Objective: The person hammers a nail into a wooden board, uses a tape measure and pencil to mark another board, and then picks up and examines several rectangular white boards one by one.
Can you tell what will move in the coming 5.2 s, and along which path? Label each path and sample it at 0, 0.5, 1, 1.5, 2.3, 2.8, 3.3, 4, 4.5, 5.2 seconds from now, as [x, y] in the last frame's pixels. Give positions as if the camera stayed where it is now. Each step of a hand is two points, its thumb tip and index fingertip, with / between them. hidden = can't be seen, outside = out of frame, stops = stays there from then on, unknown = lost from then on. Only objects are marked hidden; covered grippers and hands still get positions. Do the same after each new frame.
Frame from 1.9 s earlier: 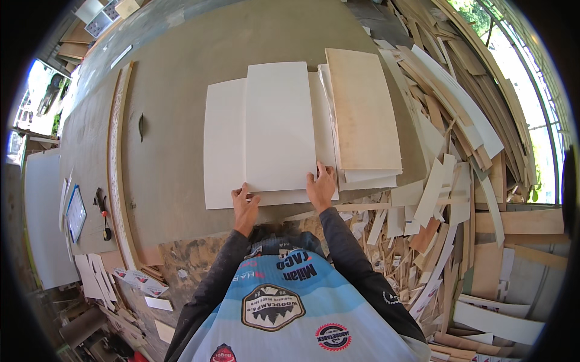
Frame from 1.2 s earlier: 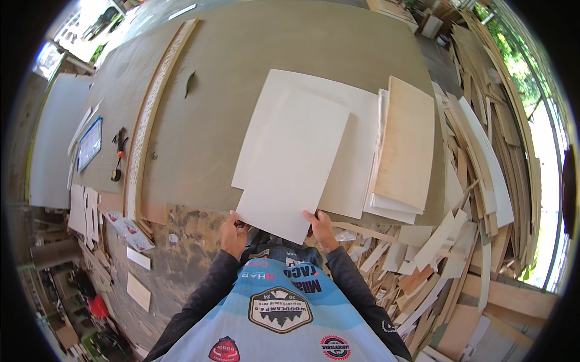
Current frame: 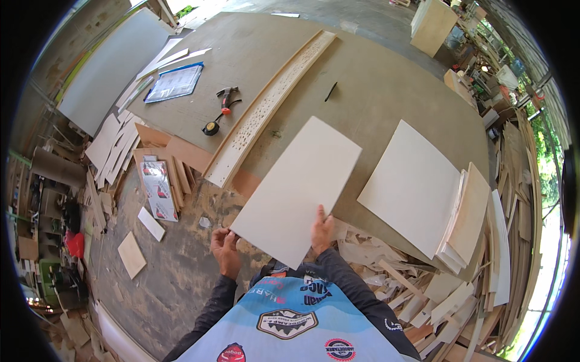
white rectangular board: [297, 190] [269, 178] [275, 164] [281, 149] [288, 140] [288, 138] [290, 137] [296, 128] [300, 123] [303, 115]
left hand: [231, 233]/[227, 228] [220, 220]/[217, 214] [232, 209]/[230, 208] [243, 207]/[259, 181] [246, 191]/[266, 164] [246, 192]/[267, 162] [248, 188]/[269, 160] [255, 179]/[275, 150] [261, 170]/[280, 142] [264, 163]/[282, 135]
right hand: [321, 206]/[315, 217] [287, 192]/[295, 190] [295, 181]/[302, 173] [302, 165]/[305, 160] [307, 154]/[308, 153] [308, 152]/[308, 152] [311, 149]/[311, 151] [316, 140]/[317, 145] [319, 133]/[320, 138] [295, 175]/[310, 155]

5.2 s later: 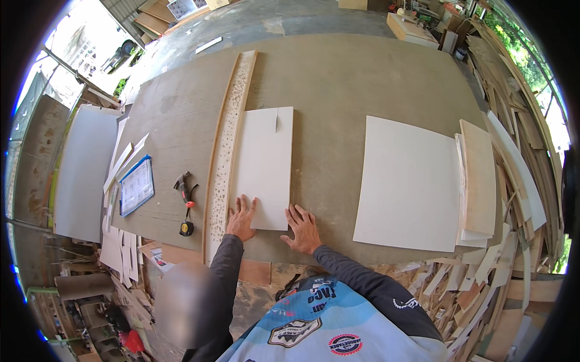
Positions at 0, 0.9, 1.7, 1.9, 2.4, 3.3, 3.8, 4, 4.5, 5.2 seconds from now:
white rectangular board: [263, 167] [268, 139] [270, 109] [270, 103] [269, 93] [264, 74] [264, 61] [244, 77] [223, 117] [412, 178]
narrow white wood strip: hidden hidden hidden hidden [288, 95] [306, 72] [316, 74] [315, 74] [318, 87] [442, 195]
left hand: [252, 231]/[254, 197] [252, 207]/[256, 172] [254, 170]/[259, 138] [255, 164]/[260, 132] [256, 151]/[261, 120] [266, 116]/[260, 93] [256, 89]/[247, 81] [230, 93]/[225, 94] [214, 184]/[212, 176] [385, 217]/[383, 182]
right hand: [284, 232]/[289, 206] [285, 204]/[287, 183] [289, 166]/[290, 146] [289, 160]/[291, 140] [290, 147]/[291, 128] [317, 115]/[329, 103] [321, 112]/[334, 102] [319, 113]/[332, 104] [326, 121]/[332, 121] [415, 240]/[432, 233]

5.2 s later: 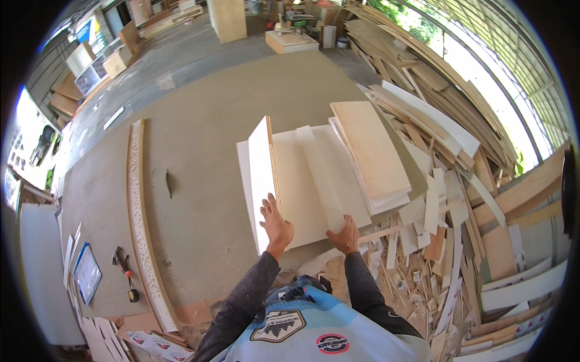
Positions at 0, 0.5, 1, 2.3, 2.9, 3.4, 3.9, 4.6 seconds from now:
white rectangular board: [265, 181] [270, 183] [271, 189] stops
white board with plywood back: [372, 148] [368, 146] [373, 154] [366, 212] [234, 183] [197, 304] [203, 304] [145, 327]
left hand: [283, 223]/[267, 195] [287, 228]/[263, 209] [294, 250]/[279, 232] [320, 247]/[323, 229] [163, 253]/[167, 224] [171, 349]/[167, 325] [204, 352]/[203, 346] outside
right hand: [328, 230]/[343, 216] [385, 188]/[404, 185] [383, 200]/[406, 196] [397, 201]/[392, 201] [256, 217]/[250, 203] [229, 296]/[212, 301] [236, 305]/[219, 307] [170, 303]/[166, 280]

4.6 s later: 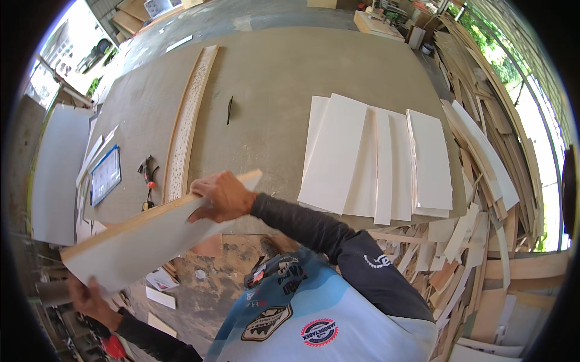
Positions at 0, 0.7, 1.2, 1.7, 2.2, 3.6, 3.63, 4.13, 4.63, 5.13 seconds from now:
white board with plywood back: [154, 237] [251, 176] [246, 175] [220, 184] [223, 187] [228, 191] [228, 190] [224, 200] [226, 207] [234, 202]
narrow white wood strip: [383, 166] [383, 166] [387, 163] [357, 153] [355, 151] [354, 149] [355, 149] [358, 152] [245, 183] [193, 209]
left hand: [85, 274]/[73, 264] [224, 217]/[226, 223] [217, 222]/[223, 229] [198, 236]/[206, 240] [201, 237]/[208, 241] [203, 230]/[206, 239] [203, 230]/[206, 239] [195, 232]/[201, 238] [199, 239]/[204, 240] [200, 250]/[206, 246]
right hand: [195, 220]/[202, 195] [277, 180]/[279, 184] [376, 190]/[394, 189] [338, 177]/[358, 180] [337, 177]/[357, 180] [338, 174]/[358, 179] [338, 174]/[359, 178] [344, 177]/[364, 181] [243, 219]/[259, 213] [188, 238]/[211, 232]

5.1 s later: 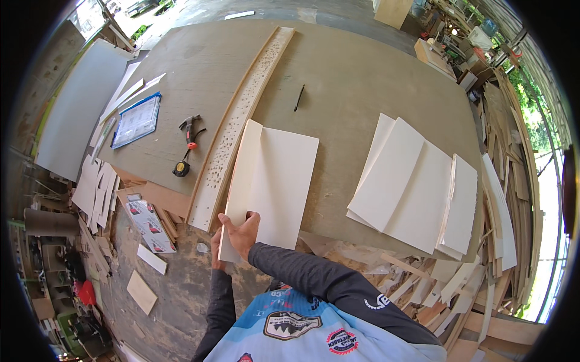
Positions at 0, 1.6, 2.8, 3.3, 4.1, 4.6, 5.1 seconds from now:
white board with plywood back: [276, 190] [279, 182] [281, 177] [281, 173] [282, 172] stops
narrow white wood strip: [242, 187] [240, 178] [245, 166] [247, 162] [247, 160] [246, 157] [247, 155]
left hand: [226, 230]/[232, 226] [230, 248]/[216, 232] [229, 237]/[240, 210] [232, 232]/[242, 204] [235, 232]/[245, 197] [233, 230]/[244, 194] [234, 227]/[250, 187]
right hand: [222, 215]/[245, 215] [294, 235]/[300, 229] [295, 209]/[315, 184] [303, 203]/[315, 177] [292, 248]/[302, 200] [296, 245]/[302, 202] [295, 243]/[300, 200]

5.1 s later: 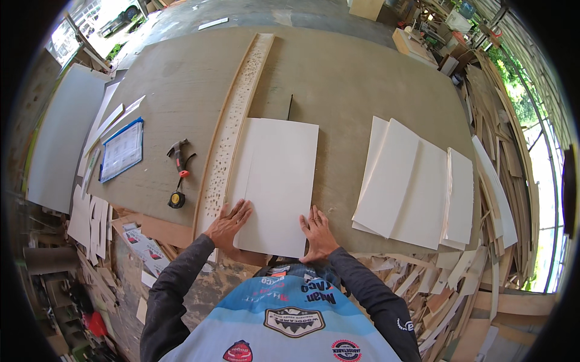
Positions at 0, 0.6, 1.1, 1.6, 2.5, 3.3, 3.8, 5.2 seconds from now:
white board with plywood back: [278, 186] [279, 184] [279, 178] [279, 167] [284, 140] [287, 127] [289, 115] [293, 94]
narrow white wood strip: [240, 177] [242, 173] [241, 167] [243, 158] [249, 134] [252, 120] [255, 108] [262, 86]
left hand: [238, 252]/[249, 210] [239, 250]/[251, 205] [238, 245]/[251, 199] [239, 232]/[250, 187] [243, 200]/[256, 156] [246, 182]/[259, 140] [248, 169]/[262, 128] [254, 139]/[268, 103]
right hand: [302, 258]/[301, 216] [300, 257]/[301, 214] [297, 251]/[300, 209] [297, 240]/[300, 196] [301, 208]/[304, 165] [305, 189]/[306, 148] [308, 176]/[308, 136] [313, 146]/[312, 111]

